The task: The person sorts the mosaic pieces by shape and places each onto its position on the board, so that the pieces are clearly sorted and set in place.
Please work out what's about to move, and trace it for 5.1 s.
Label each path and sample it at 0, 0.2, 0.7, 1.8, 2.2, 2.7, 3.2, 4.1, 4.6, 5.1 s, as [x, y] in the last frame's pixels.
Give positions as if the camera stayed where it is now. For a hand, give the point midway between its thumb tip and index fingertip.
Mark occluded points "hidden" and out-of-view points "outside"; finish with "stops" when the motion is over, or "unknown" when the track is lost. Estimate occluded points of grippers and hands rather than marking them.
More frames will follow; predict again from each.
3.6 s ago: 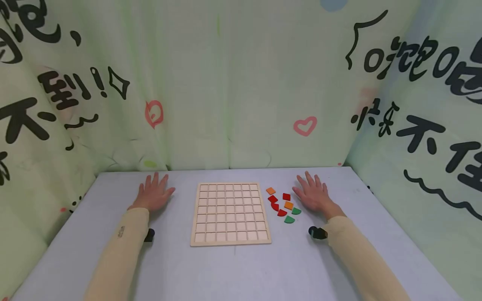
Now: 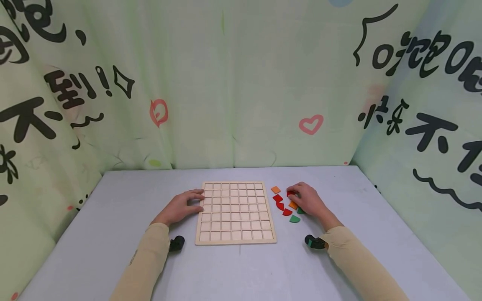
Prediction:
red square mosaic tile: [290, 194] [289, 192] [279, 191] [243, 196] [234, 197] [226, 199] stops
right hand: [293, 192] [292, 191] [281, 190] [246, 195] [237, 197] [231, 198] [232, 197] [231, 198] [231, 198] [234, 195]

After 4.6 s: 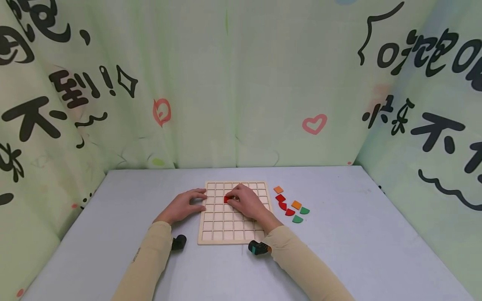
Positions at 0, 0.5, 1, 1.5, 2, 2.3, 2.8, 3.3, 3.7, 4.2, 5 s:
orange square mosaic tile: [297, 205] [297, 205] [297, 205] [297, 205] [297, 205] [297, 205] [295, 204] [295, 204] [296, 203] [293, 197] [255, 200]
right hand: [233, 198] [237, 195] [255, 192] [283, 193] [309, 196] [306, 199] [301, 203] [299, 203] [299, 202] [295, 195] [259, 199]

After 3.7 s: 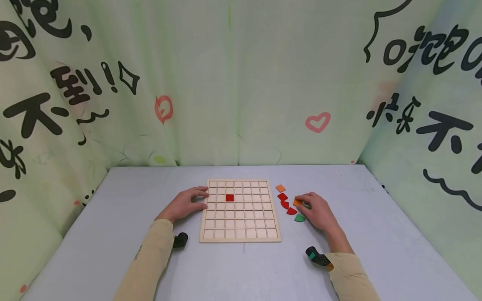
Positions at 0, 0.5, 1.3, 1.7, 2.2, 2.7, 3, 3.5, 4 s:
orange square mosaic tile: [298, 202] [295, 196] [258, 199] [248, 197] [240, 197] stops
right hand: [301, 201] [298, 194] [261, 198] [253, 196] [245, 195] stops

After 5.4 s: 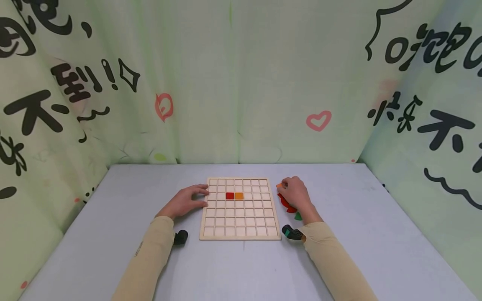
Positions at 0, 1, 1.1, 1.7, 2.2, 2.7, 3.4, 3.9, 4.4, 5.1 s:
light orange square mosaic tile: [280, 186] [280, 185] [280, 185] [279, 185] [270, 184] [255, 194] [249, 196] stops
right hand: [286, 185] [282, 185] [282, 185] [282, 185] [273, 183] [258, 193] [253, 195] stops

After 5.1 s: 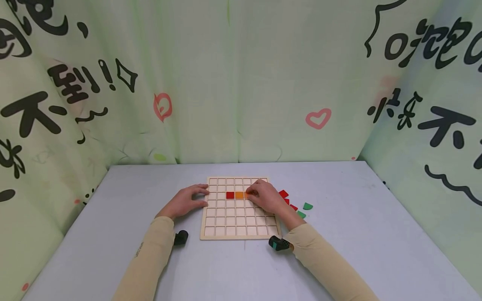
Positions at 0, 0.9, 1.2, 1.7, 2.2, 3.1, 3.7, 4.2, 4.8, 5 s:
red square mosaic tile: [284, 194] [284, 194] [284, 194] [284, 194] [284, 194] [280, 192] [279, 192] [280, 193] [275, 190] [268, 192]
right hand: [253, 194] [273, 192] [288, 193] [296, 194] [289, 193] [285, 191] [284, 192] [283, 192] [278, 190] [272, 192]

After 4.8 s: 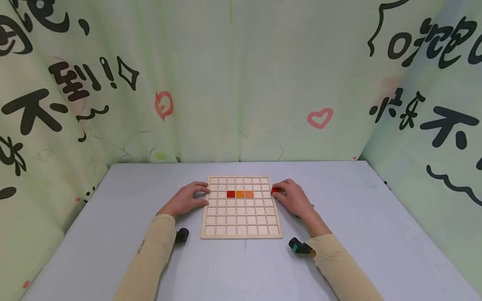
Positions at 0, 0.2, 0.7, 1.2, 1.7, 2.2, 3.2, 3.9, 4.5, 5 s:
red square mosaic tile: [276, 190] [269, 192] [259, 193] stops
right hand: [279, 190] [273, 191] [264, 193] [264, 193] [264, 193] [264, 193] [283, 192] [300, 197] [302, 199] [307, 202]

